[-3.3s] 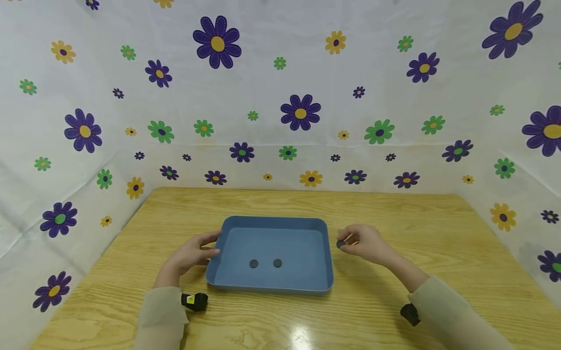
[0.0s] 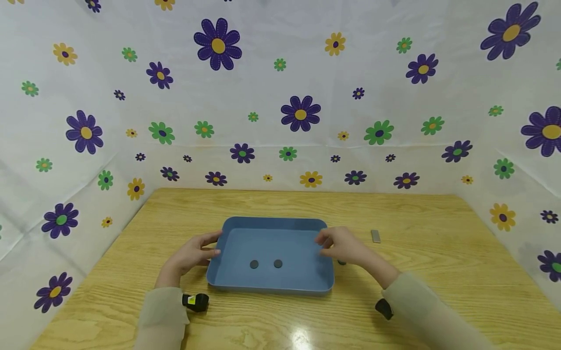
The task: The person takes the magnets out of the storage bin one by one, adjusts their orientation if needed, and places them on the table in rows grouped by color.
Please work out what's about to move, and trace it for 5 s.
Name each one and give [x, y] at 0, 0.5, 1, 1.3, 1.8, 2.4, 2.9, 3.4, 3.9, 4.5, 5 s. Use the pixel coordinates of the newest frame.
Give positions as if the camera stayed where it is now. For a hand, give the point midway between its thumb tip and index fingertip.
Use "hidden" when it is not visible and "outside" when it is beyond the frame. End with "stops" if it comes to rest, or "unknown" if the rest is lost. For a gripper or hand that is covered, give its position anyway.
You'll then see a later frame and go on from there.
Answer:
round dark gray magnet: [278, 263] [278, 263] [278, 263] [278, 263] [278, 263] [278, 263] [278, 263] [278, 262] [277, 262] [278, 260] [288, 247]
right hand: [318, 246] [300, 246] [286, 248] [280, 249] [273, 251] [271, 257] [276, 261] [280, 262] [279, 261] [279, 258] [288, 245]

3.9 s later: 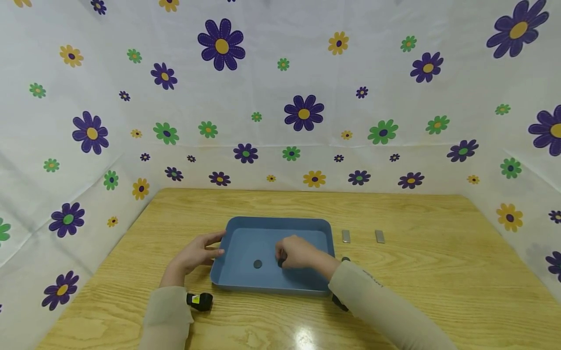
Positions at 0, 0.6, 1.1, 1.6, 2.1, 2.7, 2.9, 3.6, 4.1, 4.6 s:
round dark gray magnet: [280, 262] [281, 259] [291, 247] [319, 243] [352, 247] [370, 256] [369, 259] [370, 261] stops
right hand: [283, 261] [282, 258] [291, 245] [319, 243] [351, 246] [368, 256] [368, 259] stops

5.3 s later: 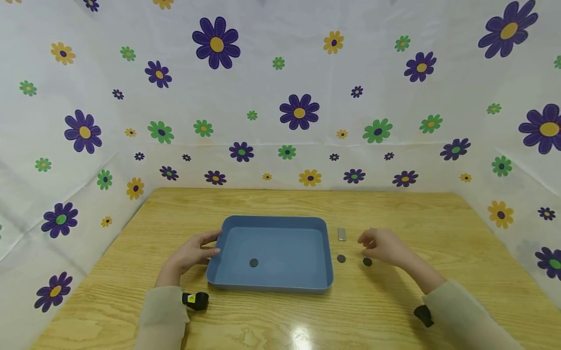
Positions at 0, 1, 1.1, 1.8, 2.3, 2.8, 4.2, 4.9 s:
right hand: [359, 247] [309, 242] [303, 243] [272, 249] [259, 253] [253, 257] [255, 264] [257, 263]

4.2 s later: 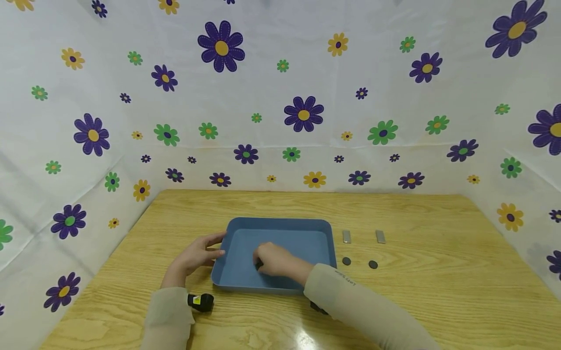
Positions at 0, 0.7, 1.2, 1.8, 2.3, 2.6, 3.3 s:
round dark gray magnet: [259, 263] [260, 263] [266, 260] [306, 249] [356, 252] [380, 255] [399, 263]
right hand: [259, 266] [262, 265] [266, 261] [305, 249] [352, 249] [376, 255] [395, 263]

